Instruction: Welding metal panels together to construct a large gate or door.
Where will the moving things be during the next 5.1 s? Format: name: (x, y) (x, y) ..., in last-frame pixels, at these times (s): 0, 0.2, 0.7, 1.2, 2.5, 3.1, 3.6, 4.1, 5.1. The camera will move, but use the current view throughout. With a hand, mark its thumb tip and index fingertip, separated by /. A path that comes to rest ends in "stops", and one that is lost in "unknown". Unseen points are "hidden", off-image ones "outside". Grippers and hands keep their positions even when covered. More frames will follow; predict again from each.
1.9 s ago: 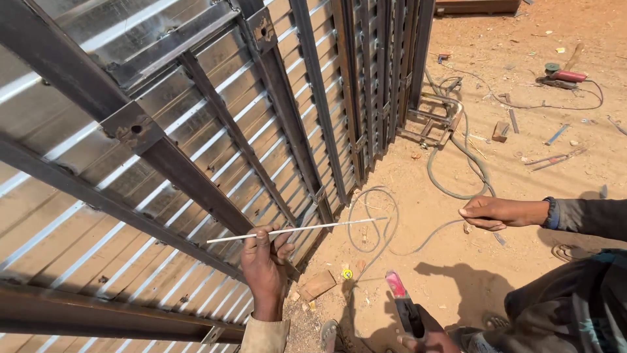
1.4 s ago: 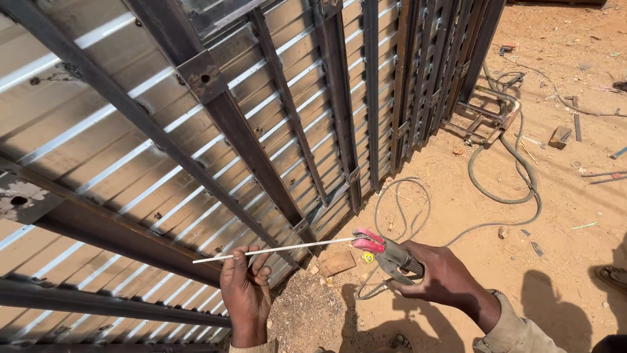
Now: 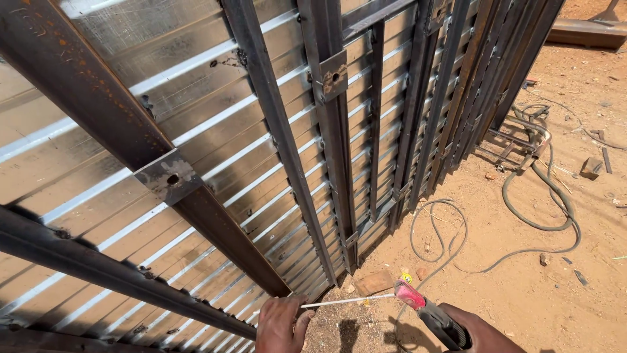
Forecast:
thin grey welding rod: (326, 303) (343, 309) (349, 320) (351, 324) (331, 291) (388, 192) (318, 138) (323, 139) (332, 134)
red-tipped electrode holder: (430, 314) (444, 313) (453, 337) (454, 334) (440, 345) (373, 300) (314, 247) (318, 248) (328, 242)
left hand: (308, 311)/(296, 298) (304, 317)/(295, 323) (294, 323)/(291, 317) (298, 326)/(291, 321) (297, 286)/(285, 284) (362, 316)/(371, 290) (327, 269)/(328, 247) (323, 272)/(323, 243) (324, 270)/(327, 240)
right hand: (439, 349)/(433, 305) (452, 350)/(447, 309) outside/(462, 335) outside/(460, 318) outside/(438, 340) (377, 328)/(383, 306) (320, 278)/(330, 244) (324, 278)/(336, 245) (330, 274)/(348, 245)

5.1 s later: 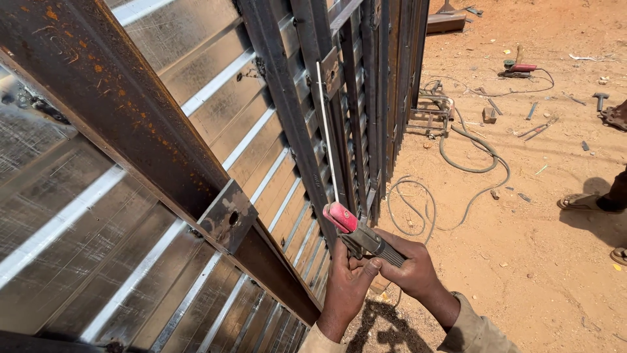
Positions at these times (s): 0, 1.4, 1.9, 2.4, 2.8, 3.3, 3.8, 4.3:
thin grey welding rod: (327, 133) (318, 141) stops
red-tipped electrode holder: (362, 235) (350, 242) stops
left hand: (378, 258)/(360, 234) (369, 255)/(354, 234) (368, 254)/(353, 233) stops

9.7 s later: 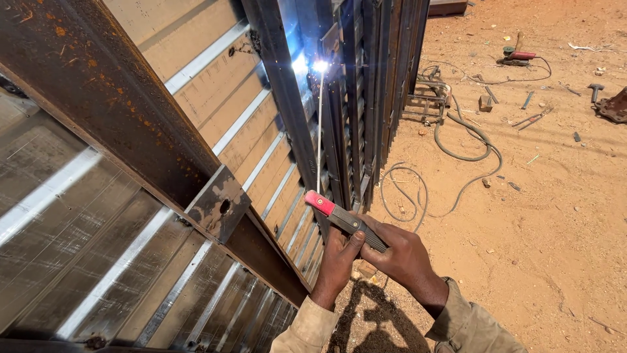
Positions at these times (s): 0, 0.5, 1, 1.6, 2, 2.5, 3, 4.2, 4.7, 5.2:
thin grey welding rod: (319, 130) (319, 132) (321, 132) (320, 132) (320, 133) (322, 134) (323, 133) (323, 136) (329, 131) (380, 217)
red-tipped electrode holder: (344, 220) (343, 220) (344, 219) (343, 219) (344, 219) (345, 218) (345, 218) (345, 219) (359, 225) (425, 261)
left hand: (360, 232)/(351, 213) (359, 232)/(351, 212) (359, 232)/(352, 213) (359, 231)/(353, 214) (359, 231)/(352, 213) (359, 231)/(353, 213) (360, 231)/(351, 212) (360, 232)/(353, 215) (373, 239)/(361, 220) (444, 275)/(443, 273)
right hand: (359, 247)/(363, 215) (358, 247)/(363, 216) (359, 247)/(364, 216) (358, 248)/(363, 216) (358, 248)/(363, 216) (357, 248)/(362, 215) (358, 247)/(362, 214) (359, 249)/(363, 216) (371, 249)/(373, 219) (442, 276)/(431, 269)

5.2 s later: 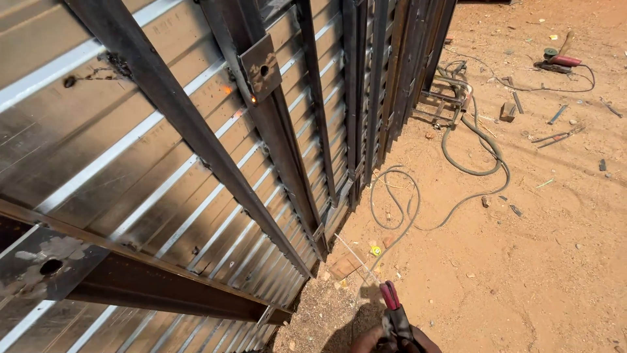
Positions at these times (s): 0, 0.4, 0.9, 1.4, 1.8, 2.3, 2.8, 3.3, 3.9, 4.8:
thin grey welding rod: (358, 259) (333, 227) (352, 169) (293, 175) (245, 178) (244, 176) (246, 175) (249, 172) stops
red-tipped electrode holder: (397, 317) (405, 279) (420, 191) (364, 170) (326, 178) (320, 179) stops
left hand: (408, 345)/(409, 340) (410, 304)/(412, 297) (424, 215)/(425, 213) (390, 183)/(388, 188) (359, 184)/(357, 190) (348, 188)/(347, 194) (346, 188)/(343, 193) (345, 186)/(343, 191) stops
right hand: (414, 334)/(405, 322) (417, 311)/(413, 285) unknown

